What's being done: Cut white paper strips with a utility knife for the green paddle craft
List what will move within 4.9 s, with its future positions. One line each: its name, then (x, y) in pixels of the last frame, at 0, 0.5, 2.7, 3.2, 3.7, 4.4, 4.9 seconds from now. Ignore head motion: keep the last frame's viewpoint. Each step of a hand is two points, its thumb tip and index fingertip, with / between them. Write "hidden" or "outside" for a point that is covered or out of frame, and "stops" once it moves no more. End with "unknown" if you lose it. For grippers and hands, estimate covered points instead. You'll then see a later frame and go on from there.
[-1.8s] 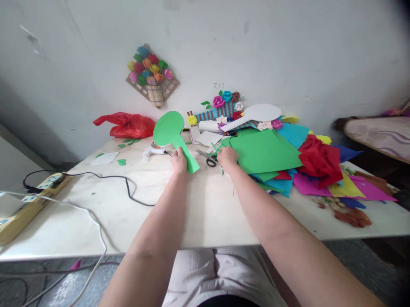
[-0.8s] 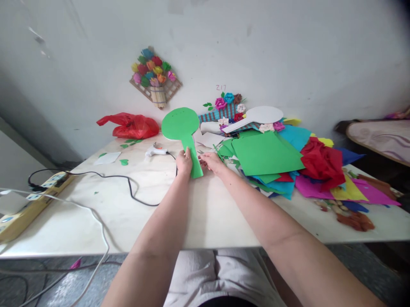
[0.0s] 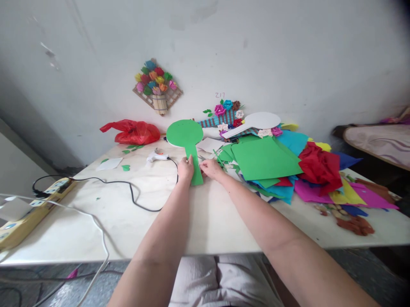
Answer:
green paper paddle: (187, 142) (190, 142) (195, 153) (192, 153) (192, 153) (188, 152) (188, 150)
left hand: (190, 156)/(192, 162) (192, 156)/(193, 161) (199, 158)/(198, 158) (196, 157)/(197, 156) (195, 155)/(198, 155) (180, 150)/(197, 154) (179, 149)/(197, 153)
right hand: (200, 166)/(200, 171) (205, 162)/(202, 165) (203, 150)/(206, 159) (209, 154)/(208, 154) (205, 159)/(202, 154) unknown

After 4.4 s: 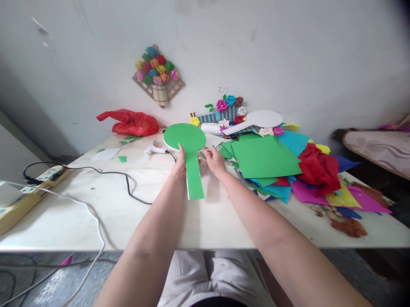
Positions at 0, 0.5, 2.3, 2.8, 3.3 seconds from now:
green paper paddle: (187, 147) (187, 145) (206, 137) (198, 139) (199, 144)
left hand: (179, 144)/(196, 148) (178, 142)/(197, 148) (204, 154)/(204, 149) (188, 145)/(188, 144) (186, 147)/(185, 147)

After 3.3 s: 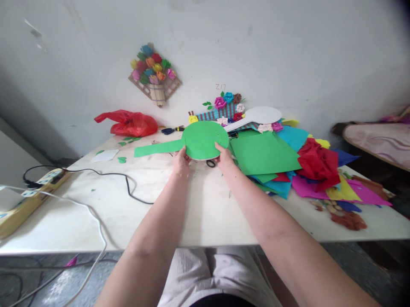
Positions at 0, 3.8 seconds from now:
left hand: (185, 146)/(184, 146) (160, 151)/(156, 153)

